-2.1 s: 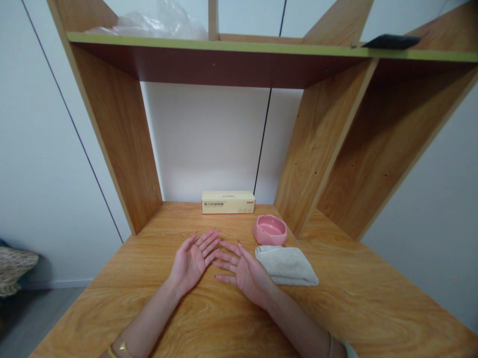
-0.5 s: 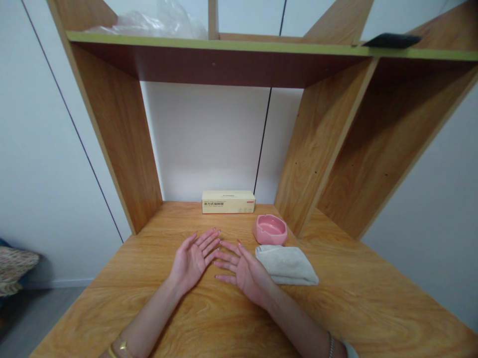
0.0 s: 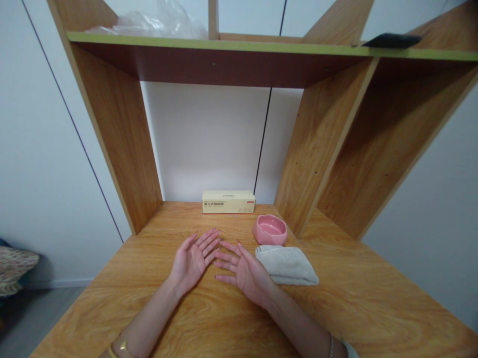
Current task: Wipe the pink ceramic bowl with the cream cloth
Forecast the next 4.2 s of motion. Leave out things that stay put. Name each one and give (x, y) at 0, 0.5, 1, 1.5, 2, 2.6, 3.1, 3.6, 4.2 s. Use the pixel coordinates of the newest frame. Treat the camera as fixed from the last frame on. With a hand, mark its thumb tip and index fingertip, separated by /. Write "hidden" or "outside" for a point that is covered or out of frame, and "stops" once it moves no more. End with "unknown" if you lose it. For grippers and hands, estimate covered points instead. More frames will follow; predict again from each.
pink ceramic bowl: (270, 231) (270, 231) (270, 231) (270, 231) (270, 231) (270, 231) (269, 231) (228, 231) (179, 231)
left hand: (200, 236)/(214, 230) (201, 237)/(214, 230) (201, 236)/(214, 230) (201, 236)/(214, 230) (201, 236)/(213, 230) (201, 237)/(212, 230) (224, 254)/(226, 262) (240, 287)/(237, 296) (235, 296)/(234, 298)
right hand: (237, 244)/(222, 244) (237, 243)/(222, 244) (236, 243)/(222, 244) (237, 243)/(222, 244) (236, 243)/(222, 244) (237, 242)/(222, 243) (282, 221)/(285, 216) unknown

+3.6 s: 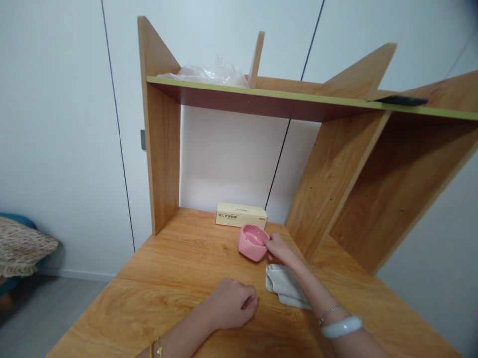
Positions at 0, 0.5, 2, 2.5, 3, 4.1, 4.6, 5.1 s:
pink ceramic bowl: (240, 244) (197, 238) stops
cream cloth: (287, 285) (287, 285) (185, 266) (189, 268) stops
left hand: (253, 300)/(249, 309) (247, 310)/(245, 311) (248, 309)/(249, 310) (245, 291)/(243, 297) (204, 267)/(215, 250) (247, 290)/(253, 290) (248, 282)/(251, 284) (248, 281)/(251, 282)

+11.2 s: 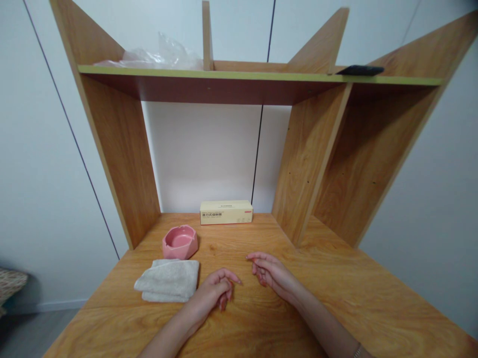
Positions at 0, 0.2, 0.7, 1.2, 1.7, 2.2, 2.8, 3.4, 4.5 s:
left hand: (234, 283)/(239, 283) (234, 283)/(238, 283) (234, 282)/(238, 283) (234, 284)/(239, 283) (234, 283)/(239, 284) (234, 283)/(239, 283) (234, 283)/(238, 282) (234, 284)/(239, 284) (178, 238)/(182, 239)
right hand: (253, 261)/(249, 258) (253, 261)/(250, 259) (253, 261)/(249, 260) (253, 261)/(250, 259) (253, 260)/(250, 255) (254, 258)/(252, 254) (254, 257)/(253, 256) (254, 258)/(250, 255) (215, 286)/(204, 279)

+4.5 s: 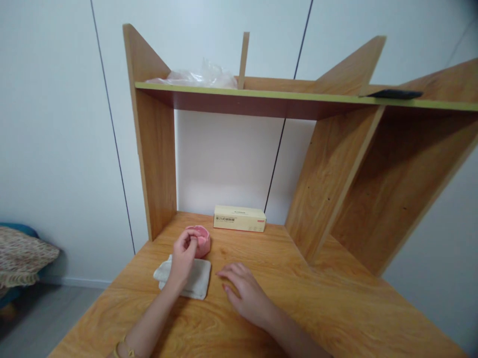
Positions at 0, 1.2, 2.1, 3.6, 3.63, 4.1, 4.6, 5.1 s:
pink ceramic bowl: (197, 241) (193, 242) (227, 255) (229, 258) (229, 258) (228, 256) (238, 262) (239, 262)
cream cloth: (187, 277) (267, 264) (254, 267) (256, 265) (254, 265) (250, 269) (255, 281) (255, 281)
left hand: (196, 237)/(199, 238) (184, 239)/(182, 240) (223, 260)/(221, 260) (233, 271)/(220, 255) (233, 271)/(220, 255) (237, 273)/(223, 250) (240, 282)/(231, 253) (240, 282)/(231, 252)
right hand: (226, 288)/(215, 279) (267, 267)/(266, 258) (253, 268)/(249, 253) (258, 268)/(251, 257) (255, 270)/(248, 258) (246, 265)/(261, 247) (254, 261)/(266, 239) (246, 266)/(262, 244)

